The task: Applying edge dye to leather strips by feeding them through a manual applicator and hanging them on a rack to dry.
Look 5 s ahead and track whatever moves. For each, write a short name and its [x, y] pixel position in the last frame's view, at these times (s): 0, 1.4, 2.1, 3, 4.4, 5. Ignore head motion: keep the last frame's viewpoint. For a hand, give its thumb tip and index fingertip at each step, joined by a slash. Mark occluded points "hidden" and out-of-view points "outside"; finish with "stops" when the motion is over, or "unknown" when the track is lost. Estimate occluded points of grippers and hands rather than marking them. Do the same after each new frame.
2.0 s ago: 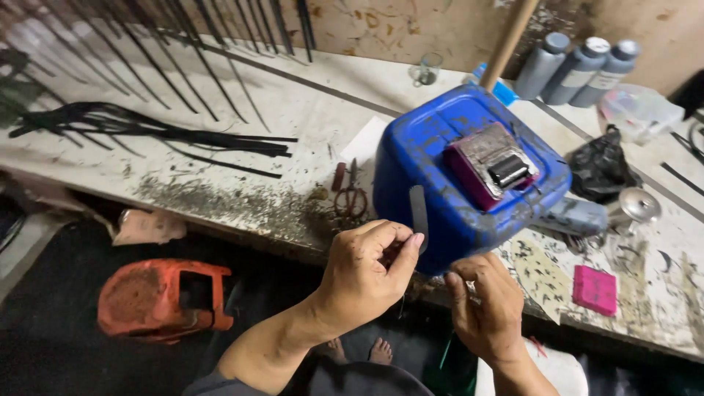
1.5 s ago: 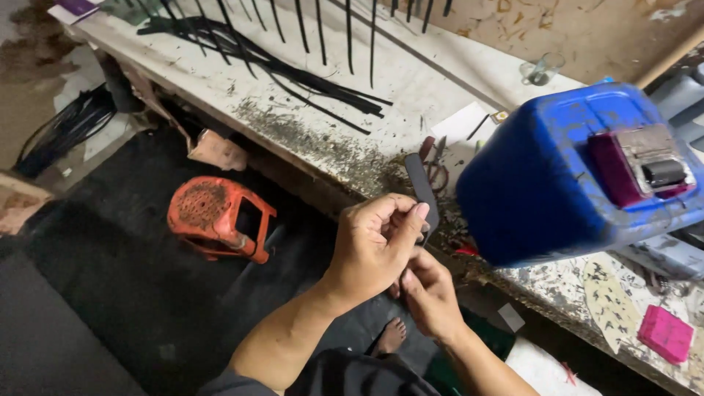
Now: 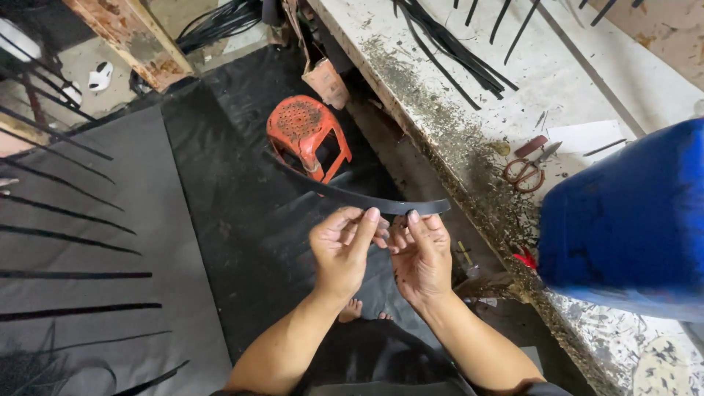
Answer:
black leather strip: [347, 198] [341, 197] [336, 188] [346, 189] [394, 209] [439, 210]
left hand: [376, 212]/[377, 218] [349, 206]/[350, 208] [334, 198]/[334, 200] [351, 198]/[351, 204] [369, 219]/[369, 224] [387, 224]/[387, 228]
right hand: [411, 212]/[411, 221] [414, 192]/[413, 197] [403, 183]/[404, 188] [400, 181]/[402, 186] [453, 201]/[455, 206] [458, 209]/[462, 214]

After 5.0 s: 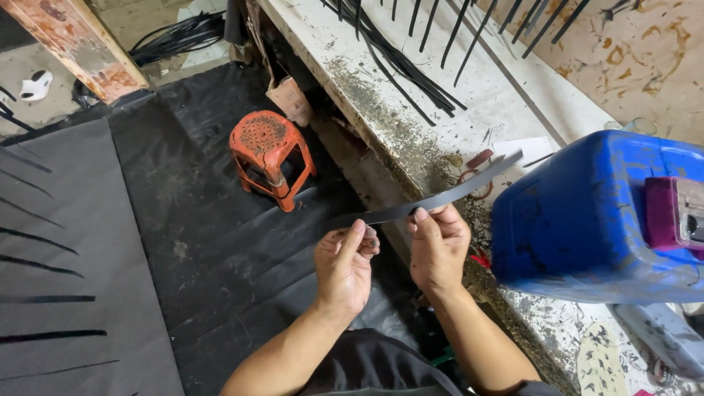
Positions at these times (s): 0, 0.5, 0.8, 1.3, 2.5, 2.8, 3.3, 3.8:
black leather strip: [407, 209] [433, 206] [436, 213] [437, 242] outside outside outside hidden
left hand: [359, 225]/[360, 229] [356, 235]/[359, 233] [349, 248]/[354, 244] [349, 274]/[355, 274] outside outside outside unknown
right hand: [424, 207]/[428, 211] [471, 199]/[473, 207] [507, 195]/[507, 205] [514, 233]/[514, 249] outside outside outside outside

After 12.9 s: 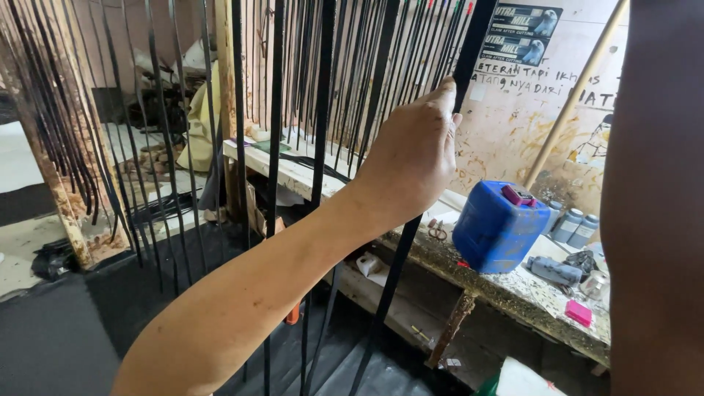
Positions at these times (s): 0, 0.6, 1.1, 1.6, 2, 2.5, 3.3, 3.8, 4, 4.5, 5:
black leather strip: [445, 137] [456, 86] [427, 310] [427, 310] [427, 310] hidden hidden hidden hidden hidden hidden
left hand: [438, 143]/[453, 83] [421, 166]/[454, 114] [520, 348]/[552, 318] outside/[611, 361] outside/[635, 373] [583, 330]/[583, 305] [497, 248]/[496, 237] [465, 217]/[463, 215] [451, 211]/[450, 213] [408, 201]/[407, 202] [401, 196]/[399, 197]

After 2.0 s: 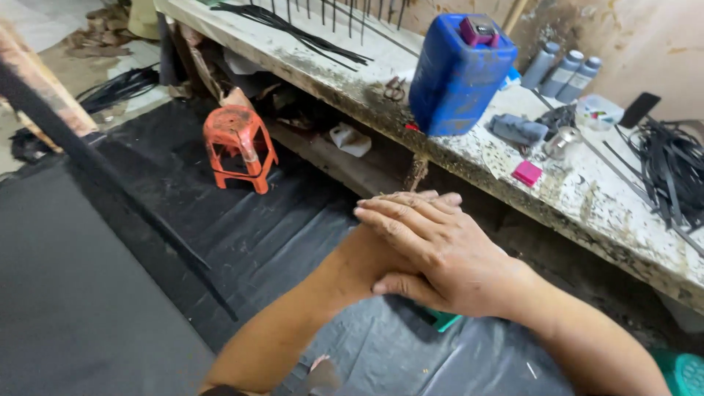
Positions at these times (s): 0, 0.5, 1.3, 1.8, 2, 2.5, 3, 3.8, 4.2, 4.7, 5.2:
black leather strip: [310, 47] [310, 47] [310, 47] [310, 47] [310, 47] [310, 47] [306, 42] [322, 4] outside outside outside
left hand: [439, 259]/[456, 222] [437, 181]/[448, 154] [404, 96]/[408, 82] [386, 60]/[386, 58] [375, 54]/[375, 56] [343, 47]/[343, 49] [339, 42]/[340, 44] [360, 16]/[362, 16] [382, 0]/outside outside outside
right hand: [377, 290]/[359, 216] [383, 157]/[384, 141] [372, 85]/[372, 82] [376, 47]/[371, 44] [367, 40]/[364, 45] [340, 46]/[341, 48] [351, 74]/[353, 72] [364, 18]/[367, 17] [385, 9]/[390, 10] [405, 13]/[405, 13] [412, 4]/[413, 5]

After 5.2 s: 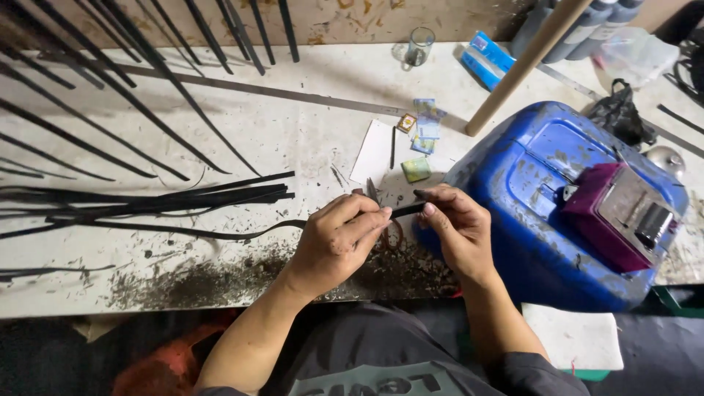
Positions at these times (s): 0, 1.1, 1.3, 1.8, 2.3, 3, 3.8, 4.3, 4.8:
black leather strip: [244, 236] hidden hidden [569, 133] [579, 138] [567, 143] [542, 137] [631, 206] [551, 144]
left hand: [388, 218]/[391, 221] [677, 171]/[679, 184] outside/[693, 197] outside/[696, 217] outside [694, 242]/[700, 227] [670, 191]/[666, 190] [643, 194]/[652, 192] [639, 208]/[647, 210]
right hand: [426, 206]/[423, 200] [681, 213]/[685, 204] [694, 210]/[697, 208] [686, 219]/[695, 230] [680, 221]/[688, 232] [695, 222]/[701, 237] [682, 220]/[693, 223] [674, 222]/[680, 225] [682, 241]/[688, 243]

